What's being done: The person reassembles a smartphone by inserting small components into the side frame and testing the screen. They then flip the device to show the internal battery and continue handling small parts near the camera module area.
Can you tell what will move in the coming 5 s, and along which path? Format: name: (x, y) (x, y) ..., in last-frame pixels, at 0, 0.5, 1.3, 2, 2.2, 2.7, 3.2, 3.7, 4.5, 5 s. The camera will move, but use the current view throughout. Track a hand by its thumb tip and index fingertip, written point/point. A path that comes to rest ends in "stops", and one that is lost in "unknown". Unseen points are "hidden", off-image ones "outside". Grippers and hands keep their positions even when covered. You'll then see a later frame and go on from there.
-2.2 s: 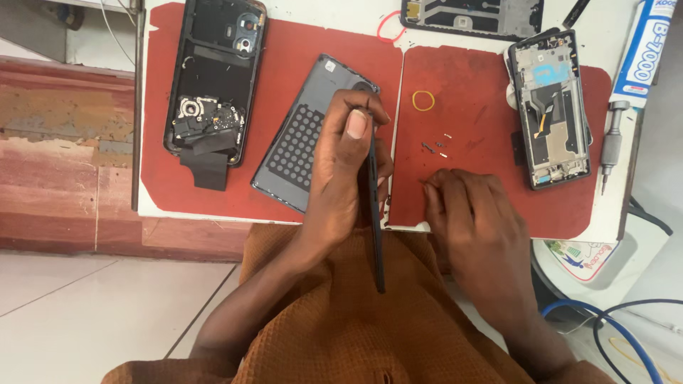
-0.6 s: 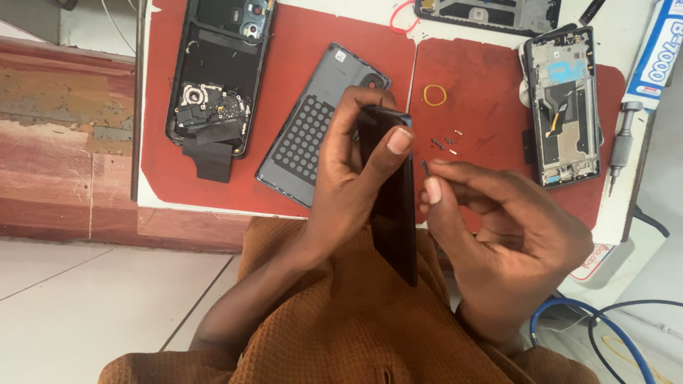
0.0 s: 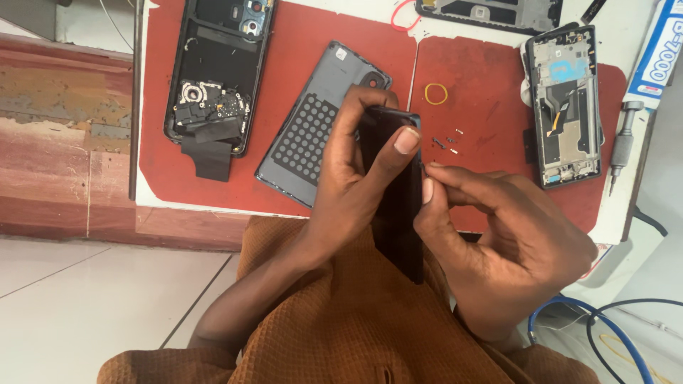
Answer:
short dark side button: (450, 140) (450, 140) (450, 140) (450, 140) (450, 140) (452, 142) (441, 165) (428, 193) (424, 191) (428, 185)
left hand: (409, 136)/(398, 116) (410, 136)/(395, 124) (412, 139)/(397, 126) (433, 166)/(394, 124) (427, 164)/(392, 127) (427, 170)/(387, 130) (429, 170)/(392, 126) (425, 166)/(393, 124) (426, 161)/(392, 121) (429, 158)/(392, 120)
right hand: (427, 181)/(444, 159) (420, 179)/(443, 155) (433, 183)/(431, 160) (473, 171)/(462, 151) (508, 139)/(507, 125) (458, 147)/(465, 132) (463, 165)/(471, 154) (436, 201)/(451, 179) (433, 200)/(439, 182) (444, 195)/(438, 172)

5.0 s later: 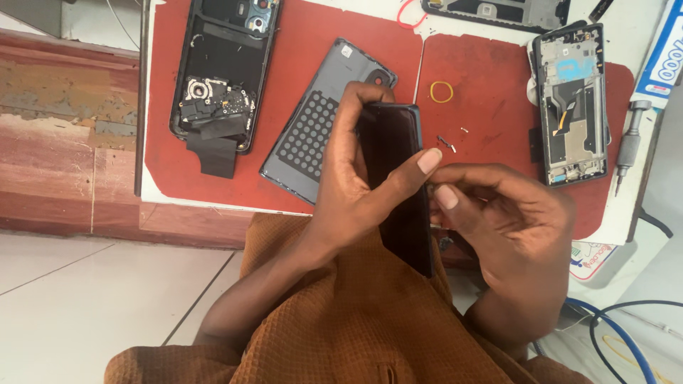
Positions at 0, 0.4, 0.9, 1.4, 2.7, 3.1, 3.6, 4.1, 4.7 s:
right hand: (447, 194)/(441, 171) (449, 185)/(442, 167) (461, 180)/(444, 166) (465, 179)/(446, 167) (443, 181)/(454, 171) (441, 184)/(453, 173) (441, 199)/(448, 184) (437, 192)/(447, 183) (434, 196)/(439, 188)

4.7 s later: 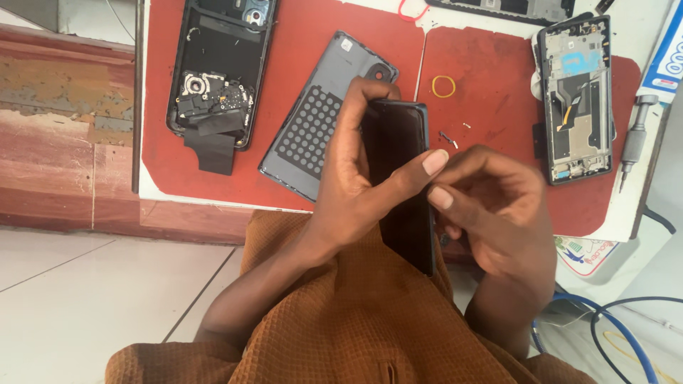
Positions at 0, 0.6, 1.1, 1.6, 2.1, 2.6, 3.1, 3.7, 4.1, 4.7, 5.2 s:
left hand: (437, 159)/(398, 119) (439, 162)/(398, 116) (447, 156)/(404, 115) (449, 153)/(404, 112) (448, 160)/(401, 109) (451, 170)/(401, 105) (454, 173)/(406, 115) (426, 140)/(412, 107) (414, 127)/(413, 104) (432, 142)/(414, 105) (452, 164)/(413, 106)
right hand: (437, 192)/(443, 185) (438, 187)/(431, 172) (447, 175)/(437, 170) (450, 174)/(442, 168) (447, 181)/(444, 163) (456, 179)/(449, 165) (453, 184)/(448, 171) (456, 178)/(446, 162) (464, 171)/(453, 158) (460, 172)/(449, 156) (453, 175)/(448, 161)

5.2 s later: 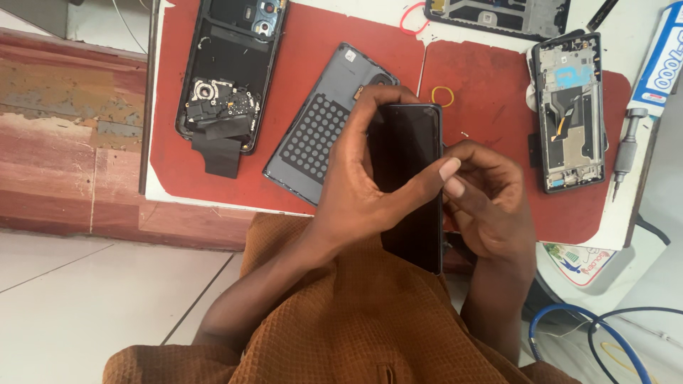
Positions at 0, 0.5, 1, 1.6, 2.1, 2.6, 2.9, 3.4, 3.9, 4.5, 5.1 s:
left hand: (450, 167)/(412, 113) (445, 169)/(413, 120) (442, 166)/(411, 123) (442, 169)/(411, 117) (445, 171)/(413, 128) (424, 150)/(415, 124) (416, 136)/(412, 123) (385, 113)/(410, 107) (369, 106)/(409, 105) (378, 112)/(410, 106) (384, 111)/(409, 102)
right hand: (450, 180)/(445, 167) (447, 185)/(441, 170) (438, 182)/(433, 169) (443, 188)/(437, 172) (445, 189)/(437, 172) (448, 185)/(435, 167) (449, 179)/(438, 160) (464, 201)/(461, 159) (469, 194)/(459, 158) (475, 202)/(459, 143) (469, 200)/(457, 148)

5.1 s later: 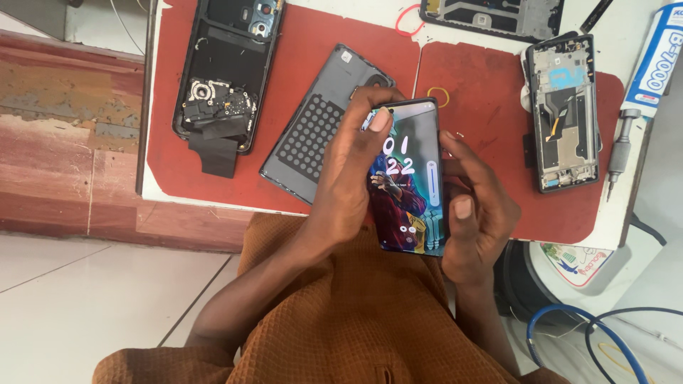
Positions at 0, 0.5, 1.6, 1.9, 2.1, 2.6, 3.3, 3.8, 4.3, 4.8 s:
black smartphone with exposed battery: (407, 177) (408, 176) (408, 151) (411, 151) (411, 151) (408, 152) (406, 152) (405, 150) (408, 153) (411, 155)
left hand: (380, 112)/(405, 103) (399, 118)/(405, 102) (388, 101)/(385, 67) (389, 103)/(388, 72) (372, 95)/(393, 77) (373, 95)/(383, 69) (381, 100)/(382, 72) (382, 102)/(388, 74) (393, 109)/(383, 74) (426, 132)/(394, 75)
right hand: (464, 199)/(453, 149) (460, 197)/(453, 156) (436, 202)/(452, 116) (407, 215)/(444, 105) (407, 218)/(440, 104) (402, 216)/(439, 101) (413, 198)/(449, 109) (426, 192)/(448, 149) (492, 198)/(460, 136) (496, 205)/(457, 144)

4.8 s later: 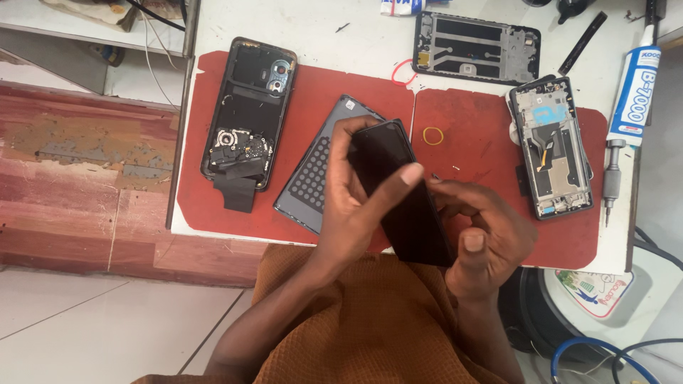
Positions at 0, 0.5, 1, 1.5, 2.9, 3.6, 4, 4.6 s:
black smartphone with exposed battery: (402, 194) (409, 206) (396, 211) (400, 219) (403, 224) (400, 223) (400, 220) (370, 206)
left hand: (412, 174)/(385, 129) (424, 199)/(387, 122) (392, 193)/(367, 115) (372, 178)/(405, 145) (377, 206)/(391, 187) (376, 204)/(382, 180) (375, 200)/(380, 175) (341, 185)/(343, 171)
right hand: (475, 234)/(445, 183) (516, 283)/(466, 215) (472, 288)/(438, 231) (440, 257)/(422, 244) (381, 297)/(388, 295) (368, 299)/(380, 288) (366, 311)/(383, 293) (399, 287)/(409, 270)

